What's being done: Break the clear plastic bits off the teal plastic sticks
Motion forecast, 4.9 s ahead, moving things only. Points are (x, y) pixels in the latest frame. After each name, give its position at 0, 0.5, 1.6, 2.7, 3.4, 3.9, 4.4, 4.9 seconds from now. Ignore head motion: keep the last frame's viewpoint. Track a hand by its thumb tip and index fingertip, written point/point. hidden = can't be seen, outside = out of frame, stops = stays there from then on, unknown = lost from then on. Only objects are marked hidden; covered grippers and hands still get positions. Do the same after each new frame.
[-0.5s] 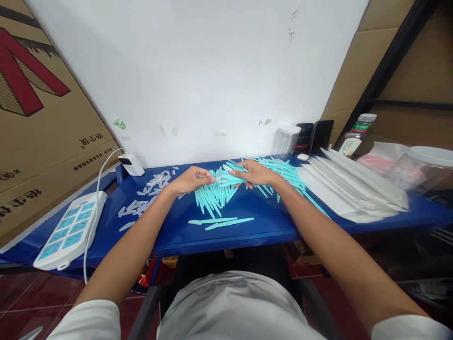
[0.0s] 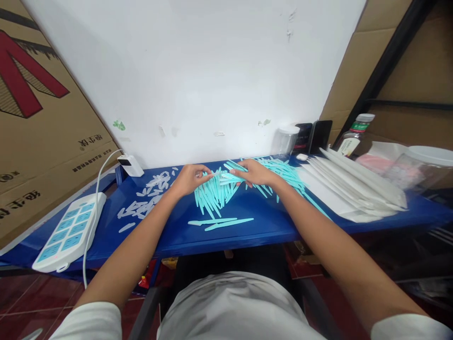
bunch of teal plastic sticks: (231, 174) (234, 171) (232, 173) (235, 166) (232, 168) (235, 166) (242, 158) (231, 174)
left hand: (215, 176)/(211, 176) (209, 173)/(213, 170) (215, 172)/(215, 170) (223, 175)/(223, 169) (221, 170)/(221, 179) (225, 173)/(217, 185) (220, 171)/(210, 182) (222, 177)/(213, 185)
right hand: (230, 173)/(236, 179) (231, 171)/(239, 178) (231, 174)/(237, 180) (233, 163)/(239, 169) (230, 165)/(235, 168) (232, 162)/(238, 167) (231, 167)/(235, 170) (229, 191)/(239, 190)

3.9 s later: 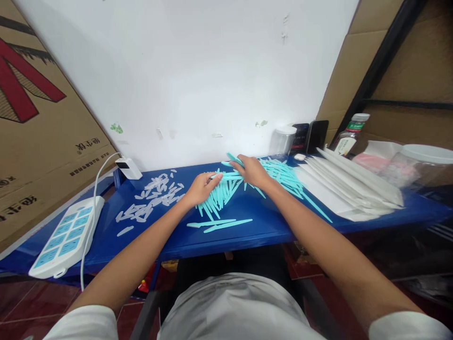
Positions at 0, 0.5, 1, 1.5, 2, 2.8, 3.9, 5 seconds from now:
bunch of teal plastic sticks: (234, 167) (240, 159) (229, 175) (237, 166) (258, 156) (233, 165) (225, 172) (229, 166)
left hand: (223, 174)/(215, 187) (218, 172)/(208, 184) (220, 178)/(211, 187) (214, 168)/(209, 184) (205, 162)/(204, 177) (212, 170)/(215, 171) (215, 175)/(210, 174) (212, 180)/(219, 176)
right hand: (231, 163)/(236, 168) (229, 168)/(233, 171) (227, 192)/(237, 191) (232, 177)/(241, 177) (253, 160)/(263, 162) (229, 169)/(237, 175) (222, 177)/(222, 185) (222, 172)/(225, 179)

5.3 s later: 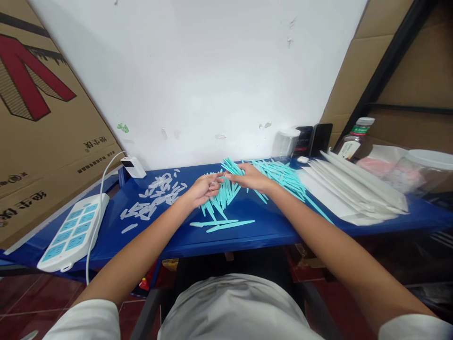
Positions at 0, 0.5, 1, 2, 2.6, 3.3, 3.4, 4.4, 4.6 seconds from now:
bunch of teal plastic sticks: (232, 168) (222, 183) (233, 167) (235, 166) (234, 168) (234, 167) (235, 165) (214, 187) (223, 174)
left hand: (220, 177)/(223, 175) (226, 184)/(226, 185) (227, 173)/(225, 183) (221, 175)/(220, 184) (219, 177)/(219, 184) (212, 169)/(216, 176) (207, 169)/(212, 173) (217, 178)/(215, 181) (217, 178)/(215, 179)
right hand: (225, 177)/(227, 177) (217, 194)/(226, 193) (226, 170)/(232, 176) (231, 169)/(238, 175) (232, 171)/(239, 175) (230, 168)/(236, 175) (231, 167)/(237, 174) (214, 194)/(216, 197) (215, 182)/(218, 182)

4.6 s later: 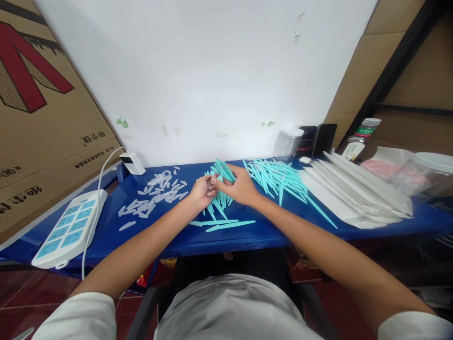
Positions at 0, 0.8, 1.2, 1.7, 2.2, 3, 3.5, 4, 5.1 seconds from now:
bunch of teal plastic sticks: (224, 172) (233, 165) (230, 168) (231, 167) (231, 167) (230, 170) (230, 174) (233, 166) (233, 167)
left hand: (217, 176)/(216, 177) (230, 177)/(224, 184) (218, 166)/(218, 175) (213, 162)/(217, 166) (214, 162)/(217, 165) (222, 170)/(219, 173) (223, 175)/(217, 179) (210, 164)/(213, 171) (216, 168)/(216, 168)
right hand: (216, 180)/(219, 180) (225, 171)/(228, 174) (229, 169)/(234, 176) (231, 170)/(235, 175) (231, 169)/(235, 175) (230, 173)/(235, 178) (229, 176)/(233, 180) (232, 167)/(237, 173) (232, 168)/(237, 174)

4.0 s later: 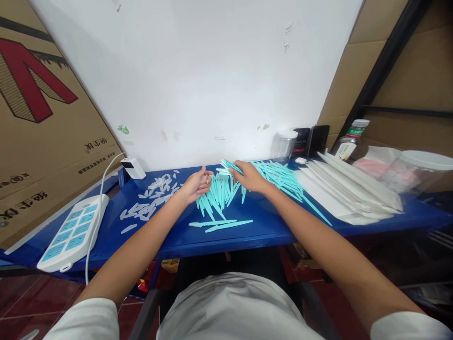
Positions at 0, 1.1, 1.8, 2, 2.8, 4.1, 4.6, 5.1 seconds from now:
bunch of teal plastic sticks: (231, 168) (230, 169) (230, 170) (228, 173) (227, 175) stops
left hand: (208, 167)/(212, 174) (214, 171)/(215, 170) (212, 167)/(209, 173) (214, 171)/(211, 174) (215, 168)/(215, 170) (215, 168)/(215, 177) (220, 173)/(216, 182) (216, 168)/(216, 179)
right hand: (230, 170)/(234, 175) (229, 170)/(234, 176) (229, 171)/(235, 176) (228, 175)/(232, 177) (227, 178)/(235, 182) (227, 179)/(234, 182) (224, 183)/(231, 184) (223, 180)/(232, 181)

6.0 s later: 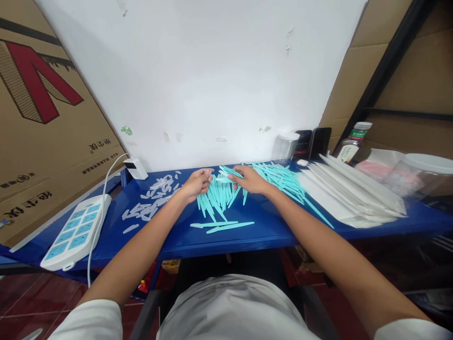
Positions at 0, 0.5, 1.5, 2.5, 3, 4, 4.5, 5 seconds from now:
left hand: (214, 170)/(214, 172) (215, 168)/(213, 174) (218, 169)/(216, 177) (206, 165)/(215, 170) (213, 159)/(215, 167) (224, 171)/(224, 173) (221, 169)/(218, 173) (212, 167)/(213, 170)
right hand: (228, 176)/(236, 180) (227, 180)/(235, 183) (224, 184)/(234, 186) (226, 181)/(237, 184) (218, 185)/(220, 185) (222, 174)/(228, 178) (222, 175)/(227, 181) (228, 168)/(234, 179)

